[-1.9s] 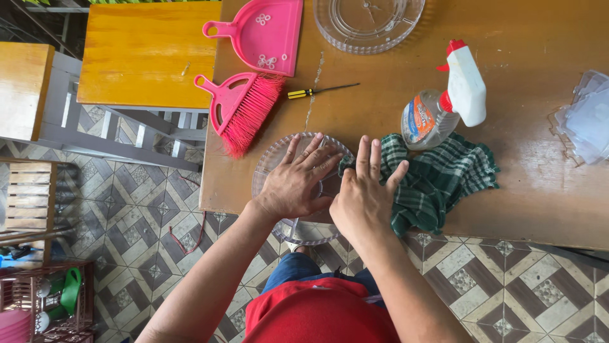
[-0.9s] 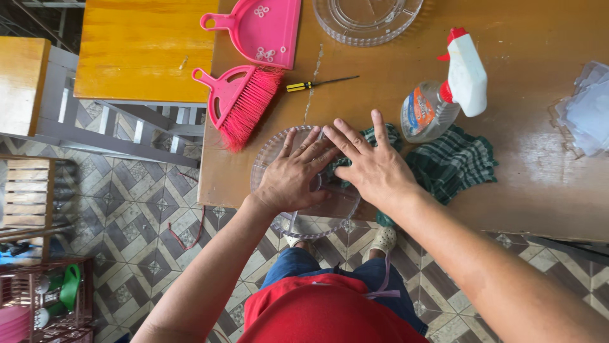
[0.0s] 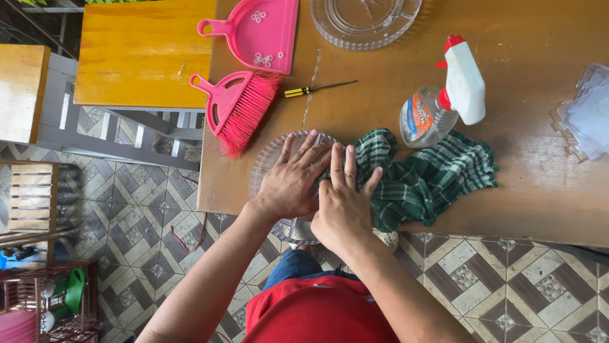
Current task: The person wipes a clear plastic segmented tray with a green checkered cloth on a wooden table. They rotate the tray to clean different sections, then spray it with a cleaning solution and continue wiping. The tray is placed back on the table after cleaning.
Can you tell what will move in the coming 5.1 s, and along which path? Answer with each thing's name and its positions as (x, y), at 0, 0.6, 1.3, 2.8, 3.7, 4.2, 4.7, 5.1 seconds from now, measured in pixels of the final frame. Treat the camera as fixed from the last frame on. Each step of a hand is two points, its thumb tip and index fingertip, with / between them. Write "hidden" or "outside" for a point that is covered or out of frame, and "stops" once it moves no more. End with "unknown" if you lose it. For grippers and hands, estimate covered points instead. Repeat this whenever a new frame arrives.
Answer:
clear round segmented tray: (303, 188) (307, 188) (307, 187) (313, 183) (313, 174) (311, 172) (316, 170) (317, 172)
green checkered cloth: (421, 177) (424, 177) (425, 177) (433, 178) (425, 179) stops
left hand: (328, 197)/(335, 147) (328, 197)/(335, 148) (327, 203)/(332, 148) (308, 204)/(318, 167) (335, 222)/(320, 148) stops
right hand: (331, 206)/(333, 194) (333, 208)/(332, 197) (341, 208)/(335, 199) (388, 177)/(383, 170) (344, 206)/(346, 195) (339, 196)/(344, 183) (354, 199)/(348, 191) (354, 200)/(348, 189)

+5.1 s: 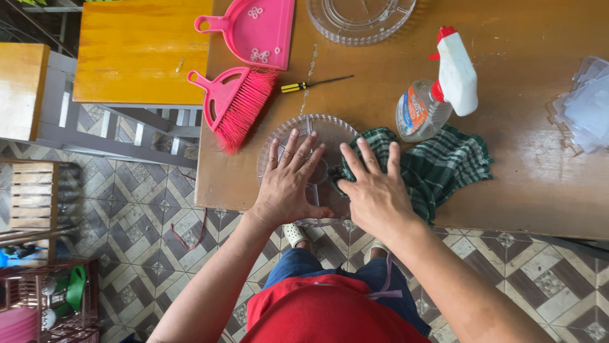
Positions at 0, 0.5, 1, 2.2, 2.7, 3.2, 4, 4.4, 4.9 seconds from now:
green checkered cloth: (423, 171) (417, 173) (421, 170) (425, 167) (423, 167) (416, 172) (428, 167) (427, 168) (438, 156)
right hand: (349, 196)/(343, 186) (327, 188)/(337, 186) (335, 203)/(341, 190) (352, 191)/(348, 184) (352, 198)/(351, 193) (349, 192)/(350, 183) (362, 201)/(369, 185) (376, 198)/(369, 185) (385, 193)/(366, 178)

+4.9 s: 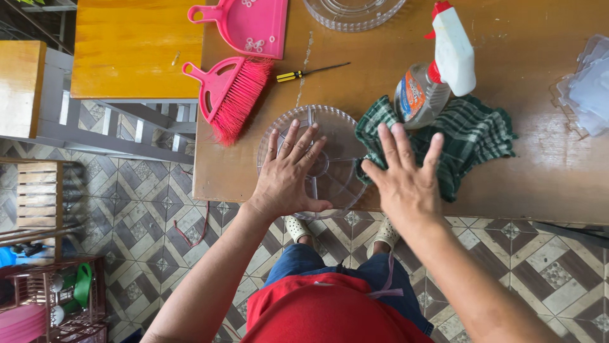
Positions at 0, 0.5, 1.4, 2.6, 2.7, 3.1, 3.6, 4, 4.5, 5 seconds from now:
green checkered cloth: (436, 145) (433, 142) (434, 151) (417, 156) (417, 158) (424, 156) (421, 157) (417, 160) stops
left hand: (329, 210)/(321, 139) (328, 212)/(323, 140) (309, 184)/(319, 148) (326, 209)/(317, 137) (323, 210)/(317, 138) (320, 181)/(319, 137) (316, 178)/(318, 136) stops
right hand: (383, 184)/(363, 169) (377, 191)/(359, 180) (348, 199)/(350, 190) (335, 192)/(332, 188) (337, 189)/(332, 184) (353, 209)/(349, 196) (341, 221)/(341, 204) (338, 218)/(338, 209) (335, 215)/(326, 206) (338, 218)/(325, 203)

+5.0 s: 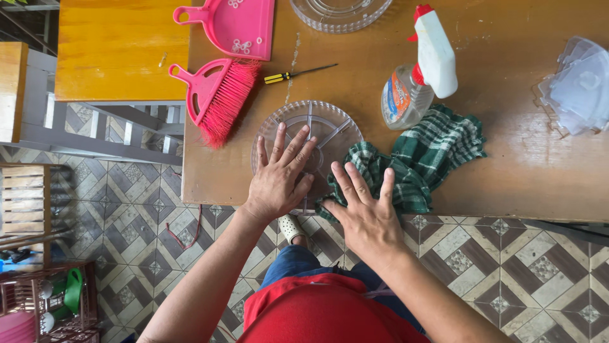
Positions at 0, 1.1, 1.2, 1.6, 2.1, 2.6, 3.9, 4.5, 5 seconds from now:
green checkered cloth: (411, 162) (425, 155) (423, 155) (424, 157) (429, 157) (430, 157) (406, 161) stops
left hand: (311, 179)/(314, 138) (313, 179)/(315, 138) (312, 179)/(314, 137) (313, 178)/(307, 131) (311, 178)/(300, 129) (310, 174)/(298, 129) (318, 185)/(290, 128) stops
right hand: (335, 219)/(322, 204) (343, 171)/(344, 146) (344, 169)/(346, 148) (336, 184)/(339, 170) (361, 192)/(358, 164) (360, 178)/(365, 169) (303, 169)/(316, 161) (312, 169)/(313, 159) (310, 174)/(312, 160)

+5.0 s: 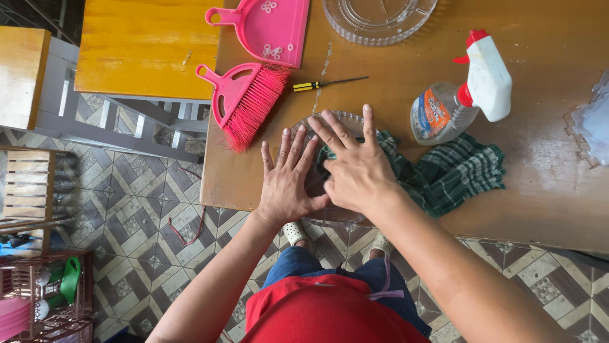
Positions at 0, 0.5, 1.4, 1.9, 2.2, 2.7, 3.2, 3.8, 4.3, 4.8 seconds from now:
right hand: (329, 183)/(332, 168) (340, 180)/(343, 176) (331, 184)/(329, 173) (339, 176)/(335, 171) (336, 175)/(342, 161) (333, 183)/(331, 170) (339, 172)/(347, 169) (328, 179)/(340, 167) (340, 180)/(346, 175) (341, 182)/(344, 174)

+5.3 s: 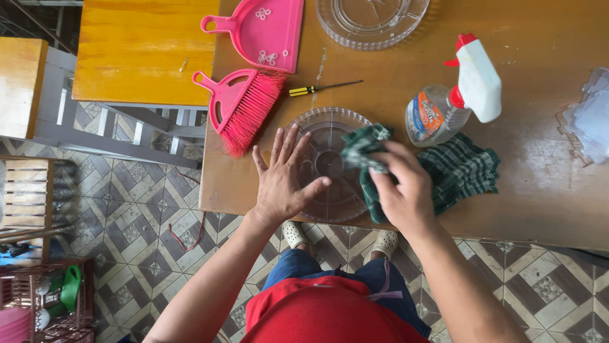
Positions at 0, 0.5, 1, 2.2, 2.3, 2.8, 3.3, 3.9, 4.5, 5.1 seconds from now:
clear round segmented tray: (329, 165) (322, 167) (321, 163) (308, 136) (304, 139) (316, 122) (297, 140) (308, 129) (312, 146) (333, 131)
green checkered cloth: (428, 171) (428, 177) (430, 180) (369, 194) (362, 195) (355, 195) (340, 188) (352, 193) (352, 200) (362, 192)
left hand: (331, 183)/(306, 133) (326, 182)/(316, 143) (293, 190)/(278, 136) (277, 179)/(273, 152) (284, 183)/(270, 155) (299, 176)/(287, 157) (266, 176)/(267, 132) (312, 198)/(290, 131) (318, 243)/(295, 157) (294, 244)/(299, 157)
right hand: (373, 167)/(370, 156) (349, 182)/(359, 179) (347, 169)/(359, 171) (334, 195)/(319, 159) (323, 199)/(302, 171) (337, 175)/(321, 158) (339, 171)/(322, 144) (322, 174)/(312, 168) (339, 181)/(312, 167) (343, 160)/(327, 153)

